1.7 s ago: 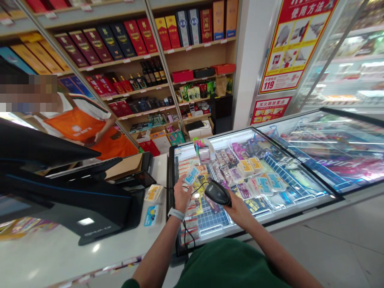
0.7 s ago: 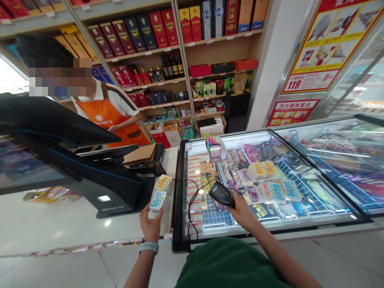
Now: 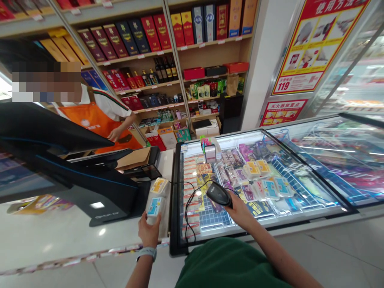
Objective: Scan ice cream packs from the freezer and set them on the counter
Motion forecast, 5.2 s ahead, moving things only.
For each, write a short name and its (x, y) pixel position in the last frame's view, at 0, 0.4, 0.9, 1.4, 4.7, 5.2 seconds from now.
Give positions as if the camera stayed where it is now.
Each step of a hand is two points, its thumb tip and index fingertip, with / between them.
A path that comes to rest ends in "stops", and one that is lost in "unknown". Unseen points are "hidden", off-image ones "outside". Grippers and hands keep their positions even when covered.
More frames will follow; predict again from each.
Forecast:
black handheld barcode scanner: (219, 194) (219, 196) (219, 195) (220, 193) (234, 189) (234, 190)
left hand: (159, 213)/(147, 211) (160, 211)/(146, 206) (167, 204)/(158, 196) (178, 199)/(172, 189) (231, 196)/(229, 196) unknown
right hand: (225, 205)/(221, 193) (227, 206)/(221, 193) (226, 205)/(222, 193) (227, 205)/(223, 192) (240, 201)/(237, 192) (239, 201)/(236, 193)

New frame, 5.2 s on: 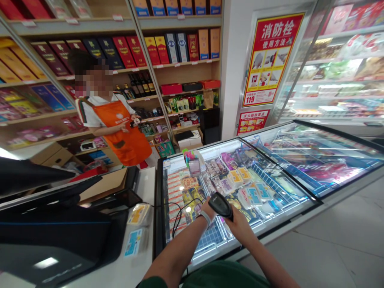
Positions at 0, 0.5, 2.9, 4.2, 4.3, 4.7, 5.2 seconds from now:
black handheld barcode scanner: (221, 206) (220, 206) (215, 208) (212, 207) stops
right hand: (227, 217)/(223, 208) (226, 217)/(223, 208) (221, 219)/(218, 210) (220, 219)/(216, 209) stops

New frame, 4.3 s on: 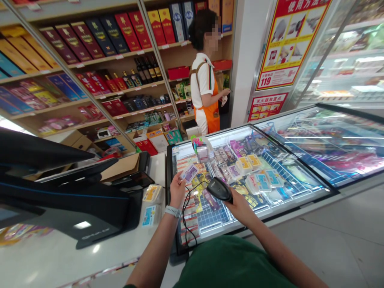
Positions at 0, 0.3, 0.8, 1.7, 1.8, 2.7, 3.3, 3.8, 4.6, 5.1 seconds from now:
clear pack with purple label: (190, 174) (189, 172) (188, 172) (187, 172) hidden hidden (150, 202) (149, 193) (150, 193) (152, 191)

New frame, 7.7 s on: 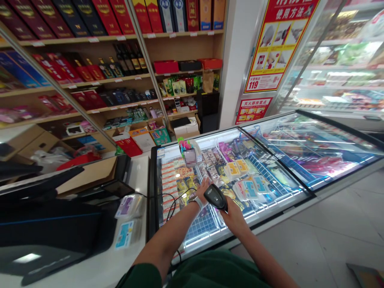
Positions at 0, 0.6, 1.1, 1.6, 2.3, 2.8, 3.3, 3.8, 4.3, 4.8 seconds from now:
black handheld barcode scanner: (215, 198) (216, 198) (215, 200) (212, 202) (210, 206) (210, 205) (209, 205) (210, 204) (210, 205) (209, 207)
clear pack with purple label: hidden hidden (202, 185) (185, 194) (179, 204) (176, 205) (174, 211) (177, 210) (179, 210) (171, 197)
right hand: (224, 209)/(219, 198) (224, 210)/(220, 199) (222, 210)/(219, 201) (220, 213)/(216, 204) (218, 218)/(215, 208) (217, 217)/(215, 209) (217, 216)/(214, 208) (218, 215)/(215, 206) (219, 216)/(215, 208) (218, 217)/(214, 209)

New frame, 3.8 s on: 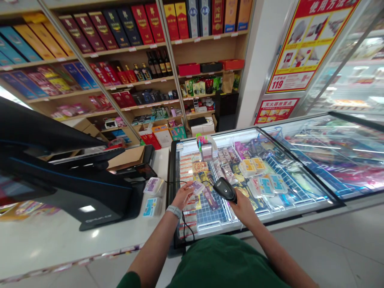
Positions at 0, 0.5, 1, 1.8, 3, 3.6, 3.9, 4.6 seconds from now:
black handheld barcode scanner: (225, 190) (225, 190) (224, 191) (221, 193) (221, 193) (217, 195) stops
clear pack with purple label: (197, 188) (197, 189) (192, 175) (192, 172) (187, 173) (150, 201) (150, 206) (150, 206)
left hand: (195, 188)/(193, 184) (192, 184)/(194, 187) (190, 178)/(190, 169) (187, 171)/(188, 164) (182, 172)/(184, 165) (146, 201)/(145, 194) (145, 206)/(145, 200) (143, 202)/(142, 198)
right hand: (232, 200)/(229, 193) (232, 201)/(229, 194) (232, 201)/(228, 194) (231, 204)/(226, 195) (230, 203)/(226, 195) (227, 204)/(221, 196) stops

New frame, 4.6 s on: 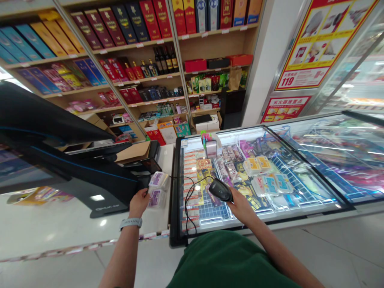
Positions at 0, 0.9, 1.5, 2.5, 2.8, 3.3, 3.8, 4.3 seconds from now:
black handheld barcode scanner: (220, 190) (227, 189) (239, 185) (267, 195) (266, 194) (263, 192) (262, 192) (256, 190)
clear pack with blue label: (269, 184) (269, 184) (269, 184) (269, 184) (268, 181) (264, 181) (244, 176) (225, 172)
left hand: (149, 194)/(148, 190) (181, 181)/(181, 176) (216, 178)/(218, 171) (270, 194)/(277, 186) (268, 193)/(274, 186) (264, 191)/(268, 184) (256, 178)/(257, 176) (226, 173)/(224, 174)
right hand: (230, 200)/(224, 191) (236, 201)/(231, 191) (245, 198)/(244, 188) (271, 209)/(269, 198) (271, 208)/(270, 196) (269, 206)/(268, 196) (267, 205)/(265, 195) (261, 203)/(259, 193)

